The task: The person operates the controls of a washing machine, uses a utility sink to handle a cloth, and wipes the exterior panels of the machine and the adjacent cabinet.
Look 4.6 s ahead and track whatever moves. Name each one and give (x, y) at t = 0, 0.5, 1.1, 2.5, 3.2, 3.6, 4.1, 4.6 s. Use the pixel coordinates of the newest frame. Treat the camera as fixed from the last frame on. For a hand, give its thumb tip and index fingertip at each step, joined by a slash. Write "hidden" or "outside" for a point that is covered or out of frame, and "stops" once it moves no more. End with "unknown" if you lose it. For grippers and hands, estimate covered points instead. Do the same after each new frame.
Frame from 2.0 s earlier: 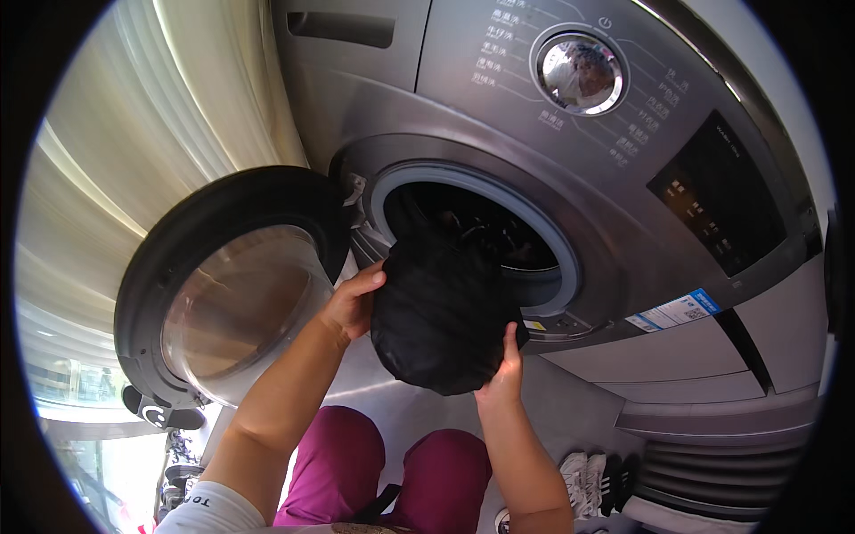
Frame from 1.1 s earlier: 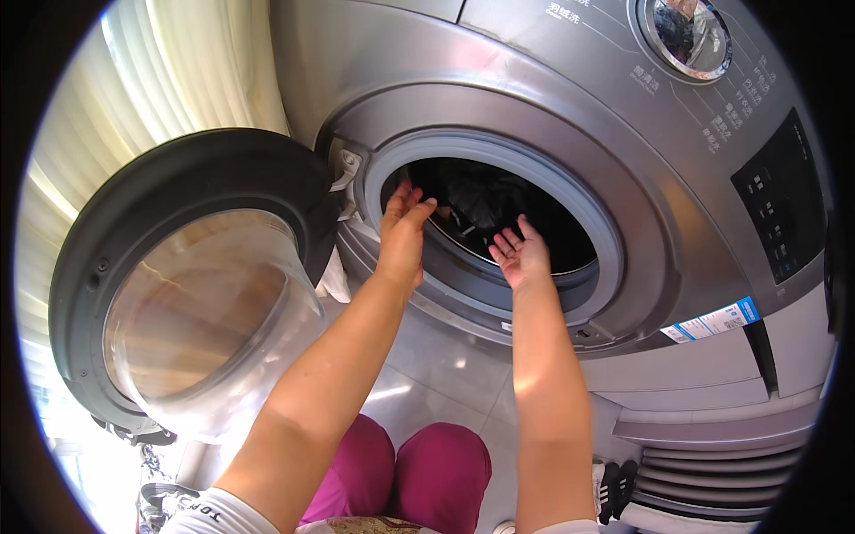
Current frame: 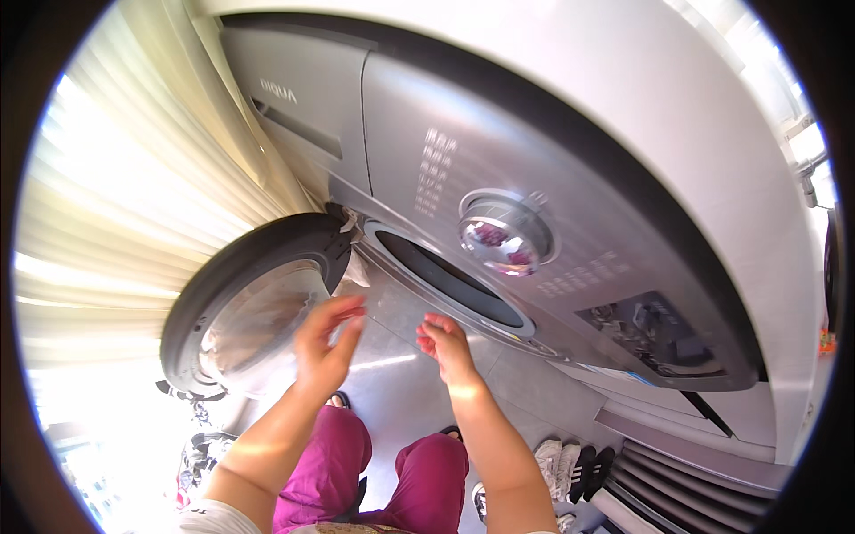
round washing machine door: (254, 307) (270, 301) (398, 321) (425, 281) stops
left hand: (358, 325)/(355, 300) (205, 322)/(178, 308) (440, 403)/(404, 388) (528, 255)/(442, 241) (520, 261)/(445, 239) (505, 360)/(455, 296) (467, 417)/(444, 357) (533, 392)/(561, 297)
right hand: (423, 323)/(423, 316) (384, 407)/(384, 401) (417, 454)/(459, 414) (476, 383)/(465, 342) (480, 395)/(472, 361) (489, 415)/(520, 363) (529, 396)/(614, 356) (534, 391)/(612, 353)

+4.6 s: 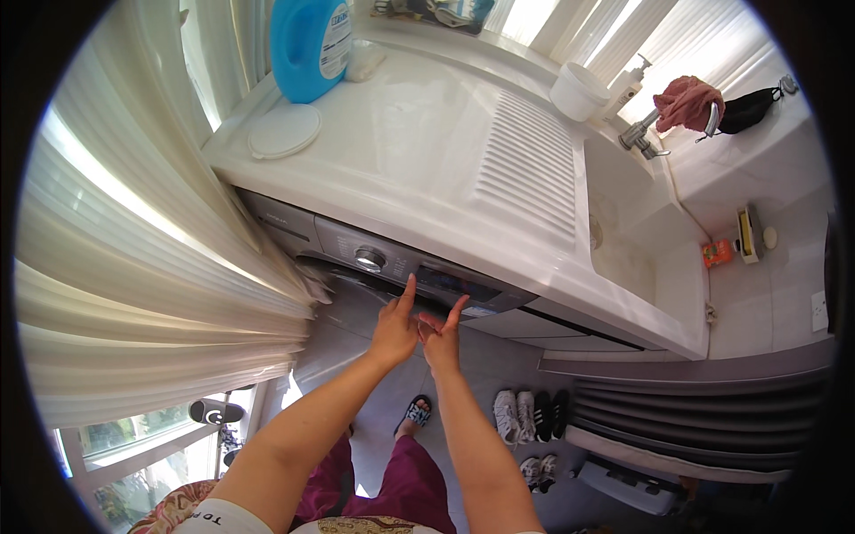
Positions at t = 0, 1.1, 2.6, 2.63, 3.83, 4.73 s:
pink cloth: (687, 104) (687, 104) (687, 104) (687, 104) (681, 99) (439, 197)
left hand: (413, 322)/(410, 276) (413, 324)/(407, 281) (450, 346)/(447, 334) (460, 345)/(457, 333) (612, 226)/(610, 216) (416, 163)/(407, 145)
right hand: (421, 325)/(466, 299) (420, 320)/(464, 297) (483, 362)/(483, 342) (485, 359)/(484, 339) (704, 94)/(715, 96) (465, 250)/(434, 213)

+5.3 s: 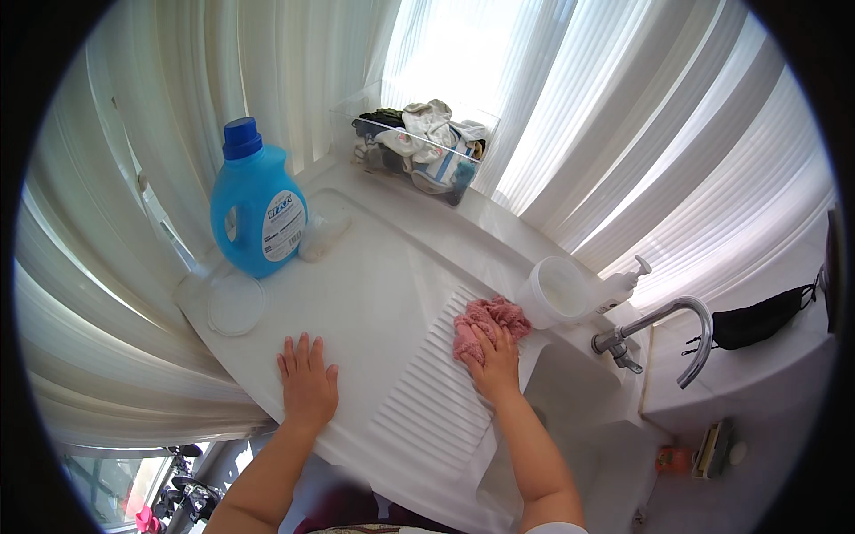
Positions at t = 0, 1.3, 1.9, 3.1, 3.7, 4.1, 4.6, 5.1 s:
pink cloth: (486, 330) (479, 413) (404, 254) (402, 238) (371, 231) (523, 346) (421, 356) (542, 406)
white plastic tub: (558, 292) (549, 292) (335, 278) (340, 283) stops
left hand: (334, 370)/(317, 341) (530, 289)/(514, 285) (305, 302)/(300, 295) (306, 298)/(308, 287) (302, 295)/(303, 286) (298, 292)/(302, 282) (347, 368)/(353, 364) (549, 351)/(547, 314)
right hand: (463, 356)/(473, 327) (458, 452)/(470, 418) (393, 271)/(393, 248) (396, 235)/(401, 223) (379, 228)/(374, 225) (529, 344)/(528, 336) (389, 405)/(393, 367) (523, 418)/(541, 394)

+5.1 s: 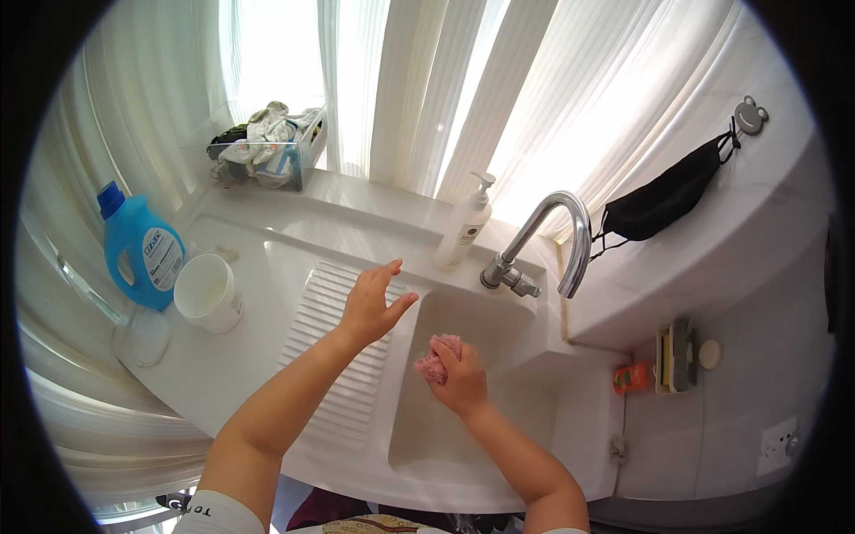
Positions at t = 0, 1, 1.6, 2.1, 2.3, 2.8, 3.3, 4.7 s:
pink cloth: (438, 359) (442, 269) (448, 257) (438, 263) (371, 210) (372, 198) (420, 214) (460, 299)
white pump bottle: (465, 227) (396, 211) (399, 211) (381, 205) (298, 200) (311, 197) (329, 201) (408, 223)
left hand: (413, 300)/(398, 263) (399, 231)/(395, 209) (412, 269)/(386, 236) (382, 242)/(357, 220) (325, 228)/(300, 211) (323, 231)/(302, 210) (334, 240)/(316, 216) (405, 265)/(393, 234)
right hand: (421, 376)/(429, 347) (429, 272)/(439, 254) (432, 281)/(431, 257) (430, 282)/(435, 252) (368, 231)/(367, 201) (362, 205)/(361, 189) (401, 215)/(405, 197) (459, 309)/(464, 286)

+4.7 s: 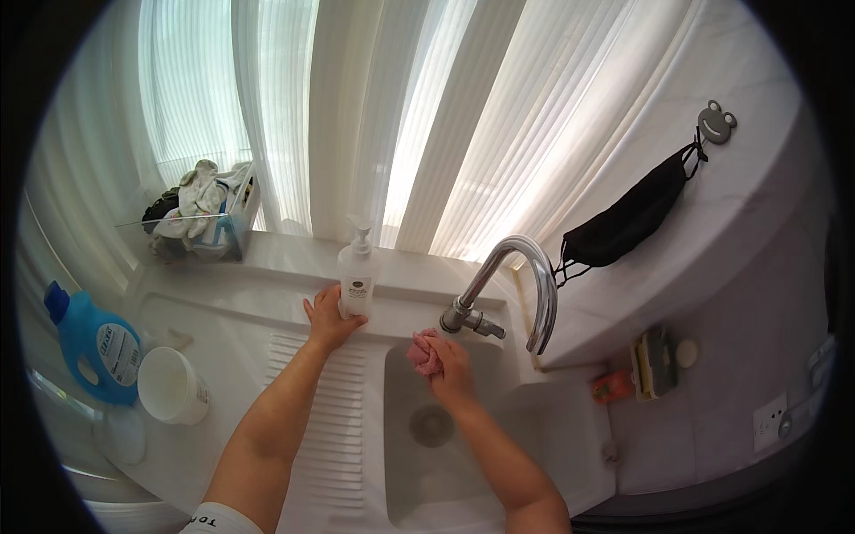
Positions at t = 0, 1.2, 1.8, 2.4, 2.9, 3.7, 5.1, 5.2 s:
pink cloth: (425, 352) (486, 286) (569, 325) (591, 240) (549, 298) (531, 341) stops
white pump bottle: (357, 276) (392, 279) stops
black face mask: (625, 218) (625, 218) (625, 218) (625, 218) (625, 218) hidden (586, 287) (597, 295)
black face mask: hidden hidden hidden hidden hidden (472, 294) (480, 276) (492, 282)
left hand: (362, 320)/(343, 289) (431, 368)/(427, 325) (429, 369)/(425, 324) (427, 367)/(424, 323) (436, 353)/(434, 322) (467, 363)/(457, 345) (470, 288)/(469, 299) (490, 299)/(486, 309)
right hand: (425, 361)/(426, 338) (484, 296)/(483, 284) (542, 342)/(538, 327) (578, 246)/(579, 232) (517, 313)/(522, 297) (501, 255)/(499, 253) (596, 279)/(596, 272) (603, 292)/(605, 284)

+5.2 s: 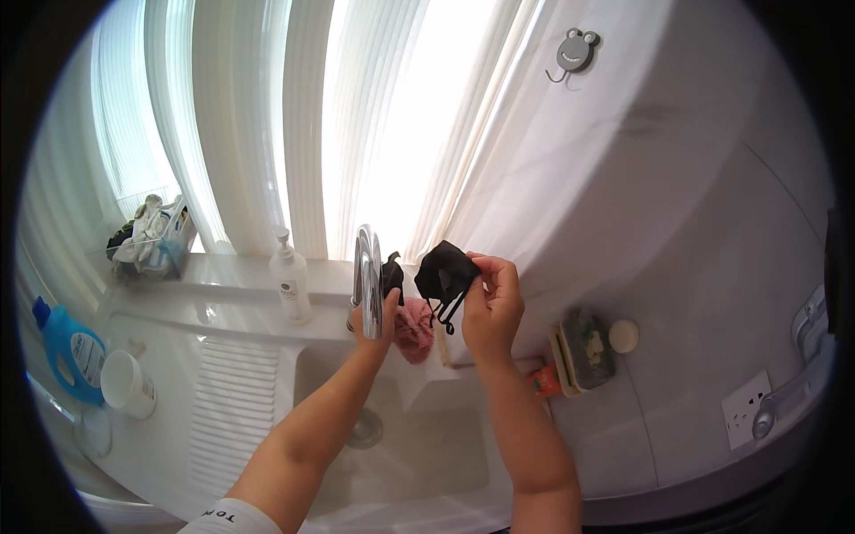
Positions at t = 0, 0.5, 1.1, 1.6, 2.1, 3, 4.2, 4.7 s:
black face mask: (445, 272) (528, 398) (437, 404) (419, 414) (434, 407) (485, 317) (487, 183) (487, 183)
black face mask: (390, 280) (461, 438) (414, 445) (385, 453) (406, 462) (478, 354) hidden hidden
left hand: (393, 298)/(391, 309) (460, 389)/(451, 385) (431, 373)/(430, 379) (419, 377)/(407, 390) (420, 357)/(412, 393) (534, 222)/(527, 223) (483, 109)/(479, 94) (371, 403)/(376, 397)
right hand: (473, 272)/(475, 263) (555, 335)/(558, 329) (470, 385)/(471, 375) (447, 427)/(446, 404) (457, 378)/(455, 376) (557, 210)/(556, 198) (544, 156)/(546, 147) (408, 326)/(404, 304)

